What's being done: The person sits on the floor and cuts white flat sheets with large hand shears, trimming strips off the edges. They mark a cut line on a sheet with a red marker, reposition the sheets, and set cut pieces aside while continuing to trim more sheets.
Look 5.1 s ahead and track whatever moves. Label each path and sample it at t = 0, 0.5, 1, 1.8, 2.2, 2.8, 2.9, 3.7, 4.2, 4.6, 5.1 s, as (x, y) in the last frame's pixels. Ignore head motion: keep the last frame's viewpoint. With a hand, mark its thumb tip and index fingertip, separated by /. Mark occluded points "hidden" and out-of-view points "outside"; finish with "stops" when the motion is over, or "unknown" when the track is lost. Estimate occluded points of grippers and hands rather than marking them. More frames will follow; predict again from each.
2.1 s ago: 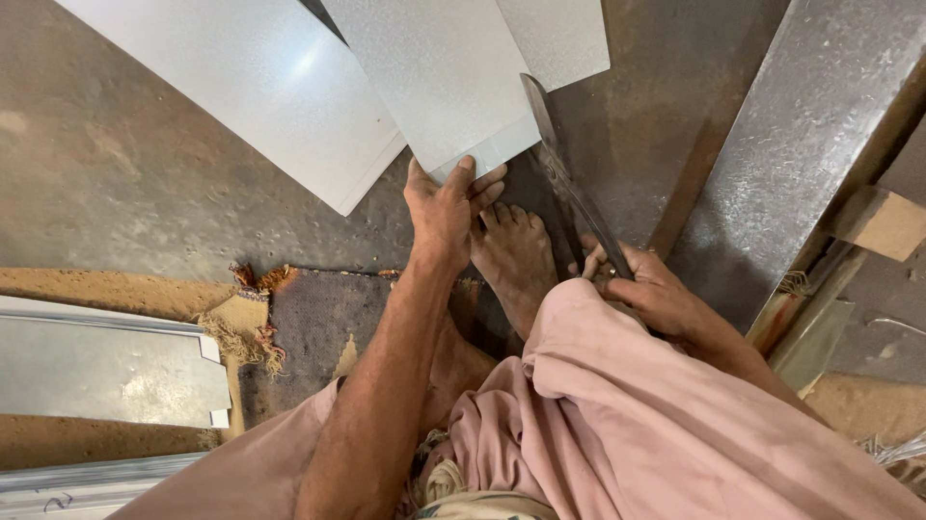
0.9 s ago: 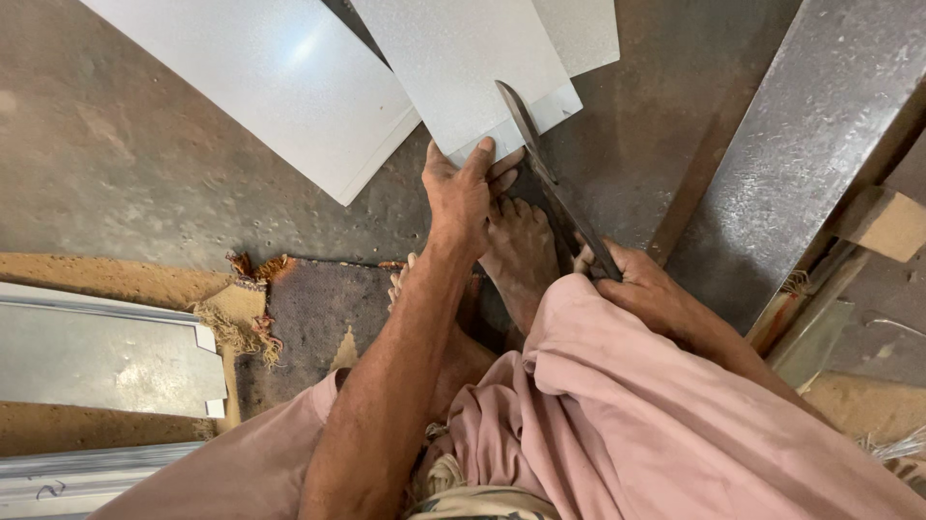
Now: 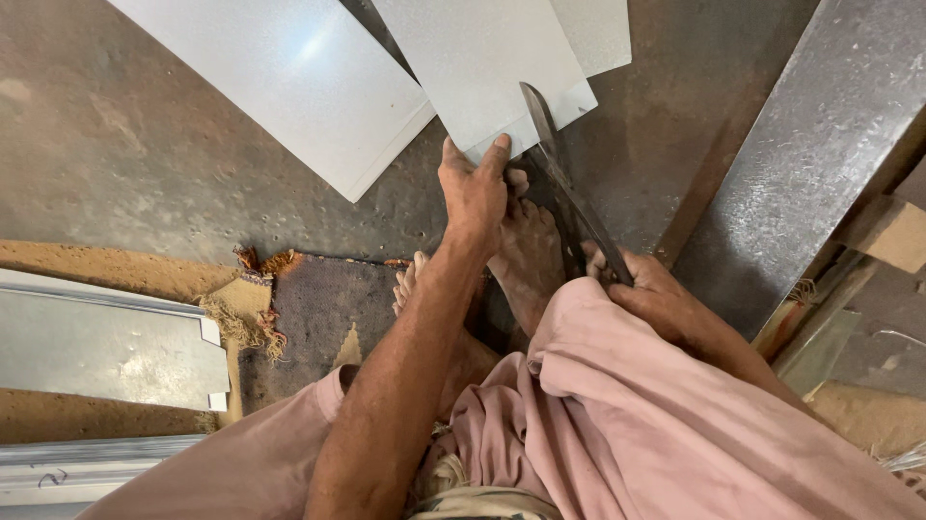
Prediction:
large metal hand shears: (566, 188) (561, 186) (561, 185) (554, 205) (552, 199) (683, 216) (754, 195) (553, 177) stops
white rectangular metal sheet: (485, 61) (492, 62) (493, 62) (510, 61) (514, 61) outside outside (706, 306) (590, 287) outside outside
small notched metal template strip: (532, 124) (542, 123) (543, 121) (565, 112) (567, 110) outside outside outside outside (268, 455) (423, 155)
left hand: (504, 137)/(488, 129) (513, 137)/(498, 129) (514, 134)/(499, 130) (504, 151)/(500, 154) (508, 148)/(505, 150) (401, 10)/(405, 27) outside outside outside (22, 518)/(85, 442) (392, 190)/(394, 198)
right hand: (596, 287)/(592, 282) (596, 285)/(585, 273) (602, 276)/(585, 267) (594, 286)/(591, 281) (585, 278)/(588, 274) (745, 308)/(732, 296) (828, 292)/(808, 278) (558, 157)/(589, 47) (605, 103)/(578, 44) outside (406, 35)/outside

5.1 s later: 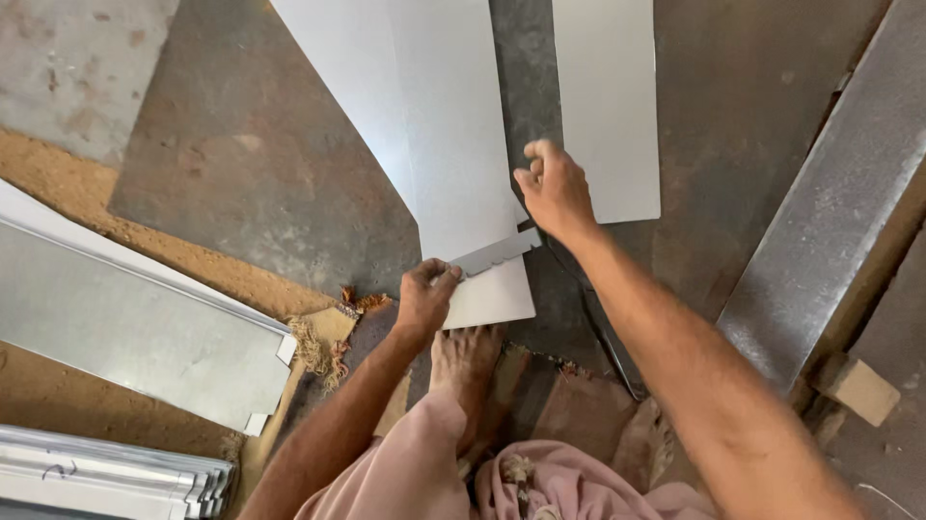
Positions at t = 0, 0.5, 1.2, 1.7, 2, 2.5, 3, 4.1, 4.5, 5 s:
white rectangular metal sheet: (456, 123) (470, 217) (468, 224) (469, 223) (470, 226) (470, 222) (471, 232) (470, 245) stops
small notched metal template strip: (492, 254) (541, 284) (552, 281) (550, 294) (553, 295) (571, 294) (478, 321) (479, 320) (482, 319) (486, 325)
left hand: (462, 274)/(460, 282) (445, 307)/(434, 299) (436, 321)/(437, 313) (429, 324)/(435, 317) (429, 327)/(436, 318) (429, 326)/(435, 317) (437, 323)/(435, 319) (439, 338)/(427, 319) (438, 337)/(432, 326) (438, 339)/(436, 332)
right hand: (511, 173)/(526, 147) (550, 304)/(560, 283) (546, 322)/(555, 293) (559, 318)/(571, 302) (561, 326)/(577, 313) (567, 314)/(582, 313) (504, 318)/(500, 302) (527, 327)/(523, 305) stops

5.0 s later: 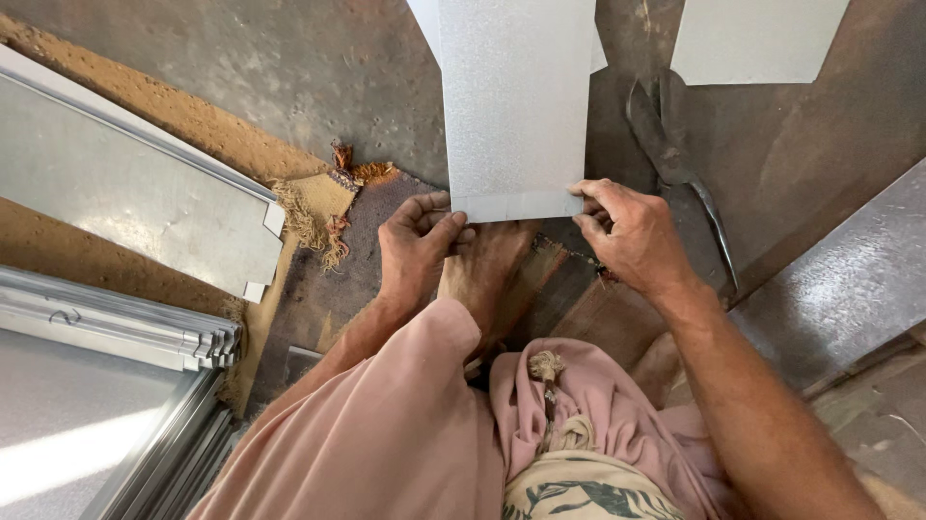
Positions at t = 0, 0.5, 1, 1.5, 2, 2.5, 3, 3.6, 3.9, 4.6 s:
large metal hand shears: (676, 173) (676, 173) (654, 200) (663, 193) (640, 165) (642, 159) (637, 150) (601, 159) (607, 149) (600, 150)
white rectangular metal sheet: (517, 90) (509, 69) outside outside outside outside outside outside stops
small notched metal template strip: (518, 205) (516, 192) (545, 38) (547, 32) (567, 58) (571, 61) (571, 64) (585, 59) stops
left hand: (457, 215)/(455, 205) (483, 184)/(476, 165) (508, 31)/(491, 4) (514, 23)/outside (534, 57)/(515, 29) (538, 60)/(520, 29) (541, 63)/(520, 34) (551, 55)/(533, 28) stops
right hand: (578, 218)/(575, 187) (573, 210)/(581, 172) (655, 274)/(699, 251) (661, 255)/(681, 248) (627, 273)/(620, 240) (619, 264)/(620, 234) (624, 247)/(612, 245) (597, 268)/(590, 256) (600, 258)/(592, 248) (592, 246)/(583, 244)

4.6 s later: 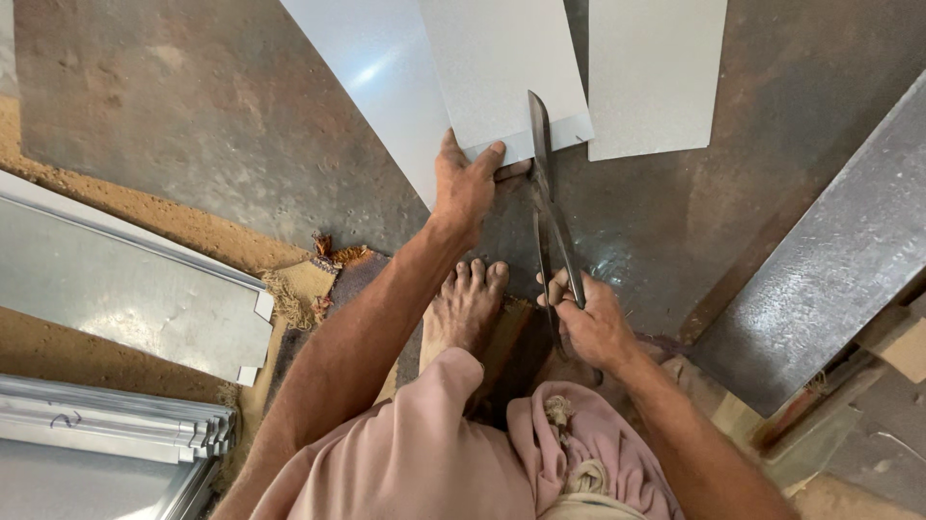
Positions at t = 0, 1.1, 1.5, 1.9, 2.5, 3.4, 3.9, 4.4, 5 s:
large metal hand shears: (550, 217) (549, 220) (543, 217) (543, 219) (531, 223) (553, 257) (550, 268) stops
white rectangular metal sheet: (503, 66) (514, 62) (511, 66) (514, 64) (524, 64) (504, 7) outside outside (728, 43)
small notched metal template strip: (527, 143) (550, 139) (544, 140) (541, 138) (556, 136) (537, 115) (640, 131) (732, 145) (548, 105)
left hand: (498, 145)/(478, 126) (512, 145)/(494, 132) (510, 143)/(493, 135) (475, 155)/(475, 157) (492, 158)/(493, 161) (484, 140)/(481, 141) (505, 207)/(507, 200) (425, 202)/(415, 183) (426, 205)/(420, 187)
right hand: (559, 300)/(551, 299) (555, 313)/(546, 290) (555, 300)/(551, 305) (551, 297)/(548, 302) (552, 313)/(536, 283) (563, 325)/(564, 314) (634, 149)/(644, 121) (722, 134)/(713, 128) (536, 140)/(545, 133)

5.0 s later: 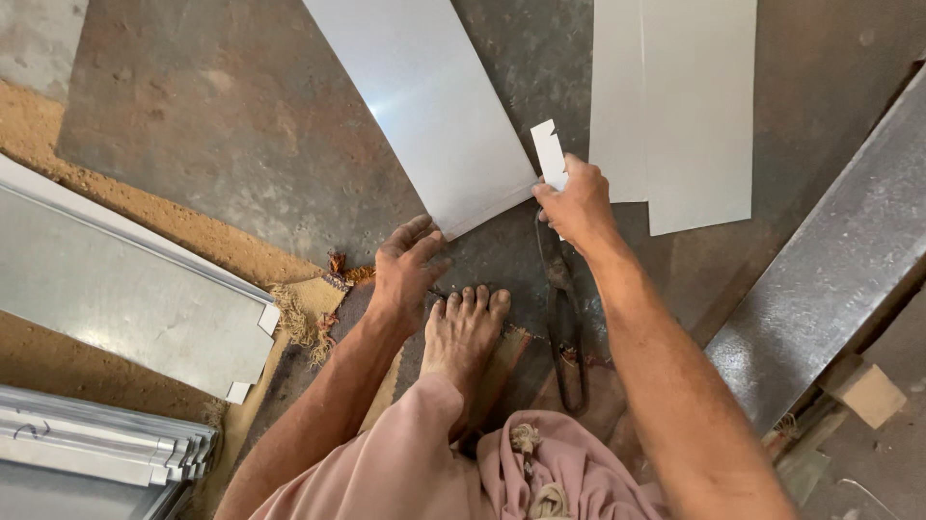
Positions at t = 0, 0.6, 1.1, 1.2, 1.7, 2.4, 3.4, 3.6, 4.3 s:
white rectangular metal sheet: (422, 101) (422, 120) (429, 110) (431, 109) (435, 137) (430, 222) (434, 225) (432, 220) (439, 216)
small notched metal template strip: (550, 156) (541, 168) (549, 161) (549, 161) (546, 198) (524, 278) (534, 289) (526, 277) (463, 300)
left hand: (435, 235)/(428, 219) (433, 228)/(426, 232) (424, 236)/(414, 232) (426, 235)/(412, 234) (402, 221)/(391, 204) (421, 300)/(398, 237) (425, 299)/(411, 281) (436, 330)/(403, 279) (415, 320)/(407, 300)
right hand: (538, 185)/(545, 180) (518, 182)/(526, 181) (531, 174)/(535, 170) (530, 175)/(534, 169) (523, 210)/(523, 196) (518, 292)/(524, 276) (509, 292)/(514, 294) (506, 291)/(519, 296) (470, 316)/(471, 285)

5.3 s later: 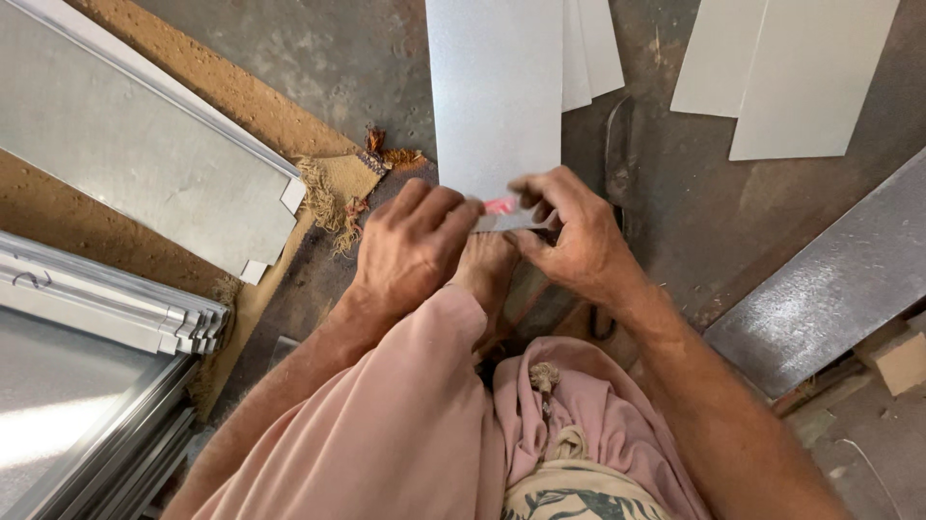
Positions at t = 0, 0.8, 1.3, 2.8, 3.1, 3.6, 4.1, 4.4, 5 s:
white rectangular metal sheet: (496, 98) (497, 109) (497, 112) (504, 104) (499, 109) (495, 106) (501, 40) (504, 4) (516, 11)
small notched metal template strip: (506, 214) (500, 218) (503, 219) (507, 212) (503, 212) (505, 208) (513, 125) (518, 85) (527, 102)
left hand: (466, 220)/(471, 198) (452, 235)/(440, 212) (445, 242)/(451, 222) (450, 222)/(455, 208) (448, 224)/(453, 212) (475, 204)/(469, 187) (484, 125)/(470, 105) (493, 84)/(480, 59) (505, 100)/(493, 77)
right hand: (513, 240)/(519, 187) (544, 238)/(540, 198) (554, 231)/(554, 198) (559, 221)/(556, 192) (557, 223)/(554, 193) (556, 216)/(551, 187) (580, 279)/(635, 247) (603, 293)/(623, 285) (586, 290)/(582, 257)

